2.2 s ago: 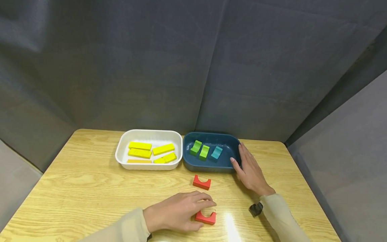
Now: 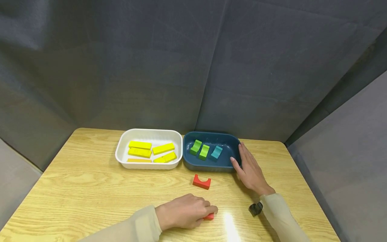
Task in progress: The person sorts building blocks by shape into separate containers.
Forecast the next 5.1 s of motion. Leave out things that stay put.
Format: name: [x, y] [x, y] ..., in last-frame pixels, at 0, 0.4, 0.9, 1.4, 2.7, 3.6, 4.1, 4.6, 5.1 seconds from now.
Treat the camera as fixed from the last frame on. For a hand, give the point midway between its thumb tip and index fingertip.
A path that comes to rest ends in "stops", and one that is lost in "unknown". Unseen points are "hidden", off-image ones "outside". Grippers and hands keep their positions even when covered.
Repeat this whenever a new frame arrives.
red arch block: [206, 215] [207, 208] [209, 198] [209, 180] [204, 154] [202, 153] [198, 160] stops
left hand: [214, 213] [216, 204] [217, 195] [217, 179] [212, 154] [210, 153] [209, 155] [207, 157] [207, 164]

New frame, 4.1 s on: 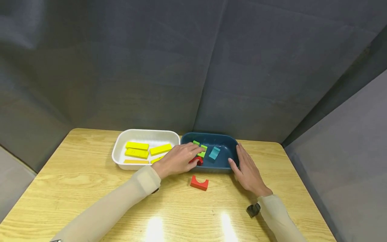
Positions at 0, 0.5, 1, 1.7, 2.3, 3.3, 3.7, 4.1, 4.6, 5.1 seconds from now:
red arch block: [199, 184] [199, 184] [199, 184] [199, 184] [199, 184] [201, 185] [201, 185] [202, 185] [204, 182] [209, 176]
left hand: [207, 156] [205, 158] [205, 164] [202, 179] [204, 182] [205, 183] [206, 183] [206, 184] [208, 182] [213, 176]

